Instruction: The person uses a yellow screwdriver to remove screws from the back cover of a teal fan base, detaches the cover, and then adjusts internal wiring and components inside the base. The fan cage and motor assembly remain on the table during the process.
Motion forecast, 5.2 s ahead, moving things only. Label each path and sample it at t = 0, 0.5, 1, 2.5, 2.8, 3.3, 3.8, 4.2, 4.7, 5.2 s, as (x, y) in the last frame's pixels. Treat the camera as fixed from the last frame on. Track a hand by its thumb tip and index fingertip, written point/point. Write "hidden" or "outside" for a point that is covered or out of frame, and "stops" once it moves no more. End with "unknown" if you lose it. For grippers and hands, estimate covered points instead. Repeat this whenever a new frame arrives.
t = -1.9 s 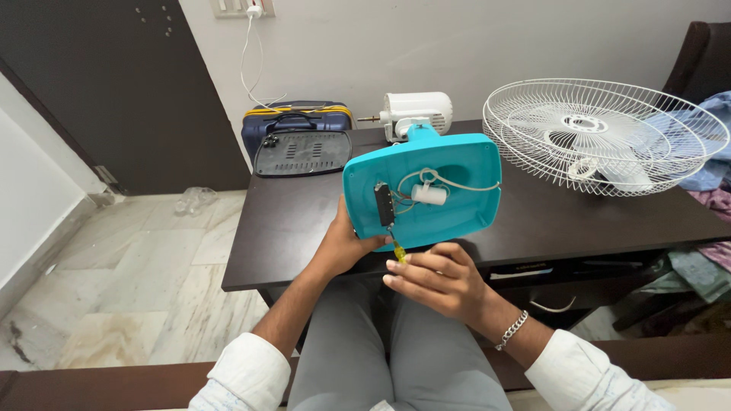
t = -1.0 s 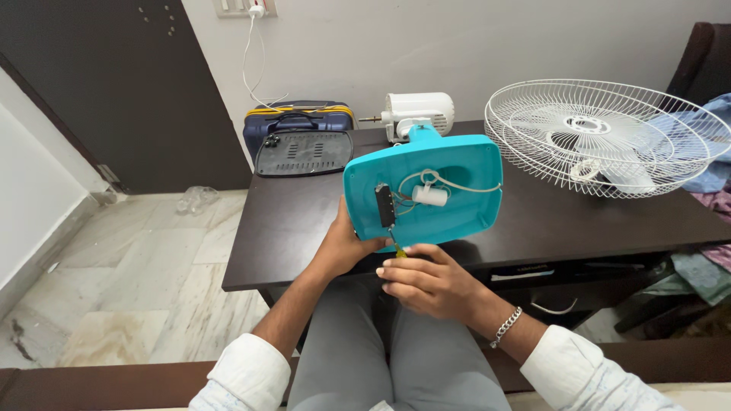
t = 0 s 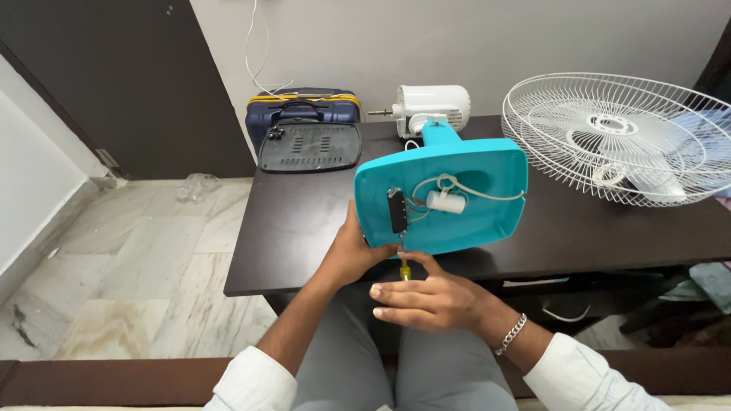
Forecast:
yellow screwdriver: (404, 269) (403, 271) (401, 267) hidden hidden hidden (397, 348) hidden hidden hidden
left hand: (399, 246)/(376, 198) (399, 247)/(376, 199) (399, 247)/(375, 199) (402, 250)/(388, 225) (401, 251)/(403, 240) (394, 242)/(402, 237) (398, 242)/(399, 237) (389, 244)/(392, 248) (396, 235)/(389, 246) (396, 237)/(382, 244)
right hand: (395, 313)/(380, 311) (391, 297)/(379, 307) (399, 312)/(390, 311) (401, 394)/(402, 367) (404, 405)/(404, 374) (396, 379)/(400, 373) (405, 303)/(402, 312) (452, 243)/(457, 243) (418, 247)/(418, 239) (408, 252)/(409, 242)

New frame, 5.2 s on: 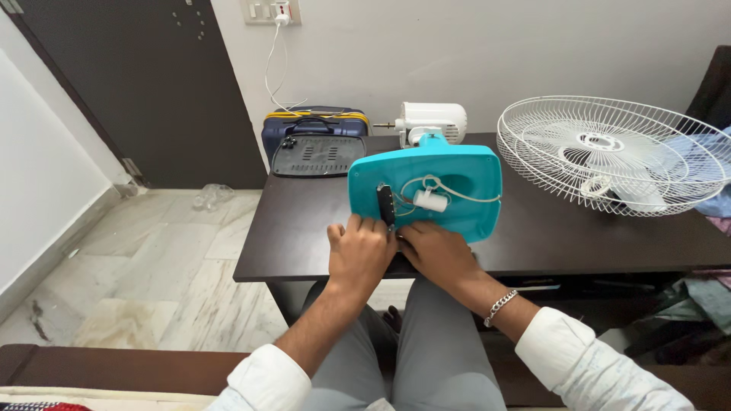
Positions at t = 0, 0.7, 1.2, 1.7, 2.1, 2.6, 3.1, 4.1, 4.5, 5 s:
teal fan base with white motor: (425, 198) (426, 198) (427, 199) (427, 198) (427, 198) (425, 199) (427, 199) (430, 198) (435, 197) (440, 205)
left hand: (391, 232)/(379, 238) (385, 238)/(382, 244) (386, 235)/(380, 242) (387, 236)/(384, 244) (387, 235)/(380, 244) (386, 232)/(380, 243) (390, 235)/(381, 241) (312, 200)/(308, 204) (316, 177)/(313, 175) (325, 175)/(325, 172)
right hand: (402, 246)/(404, 238) (400, 248)/(404, 238) (398, 246)/(404, 236) (398, 249)/(403, 234) (398, 249)/(404, 236) (397, 251)/(402, 234) (398, 249)/(403, 235) (394, 236)/(396, 229) (397, 229)/(403, 226) (404, 243)/(411, 242)

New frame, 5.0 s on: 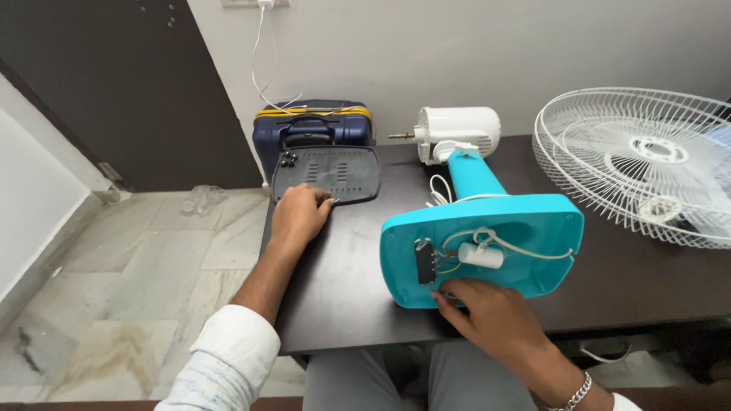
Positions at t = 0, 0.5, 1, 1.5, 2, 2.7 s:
yellow screwdriver: hidden hidden (479, 266) (509, 287) (537, 292) (514, 295)
teal fan base with white motor: (480, 250) (473, 249) (467, 241) (463, 234) stops
left hand: (330, 202)/(329, 197) (334, 197)/(332, 183) (421, 231)/(423, 222) (463, 256)/(467, 233) (482, 258)/(469, 240) (482, 250)/(465, 240)
right hand: (437, 299)/(443, 294) (472, 314)/(446, 277) (490, 283)/(481, 257) (499, 293)/(507, 265) (526, 296)/(537, 287) (502, 305)/(514, 290)

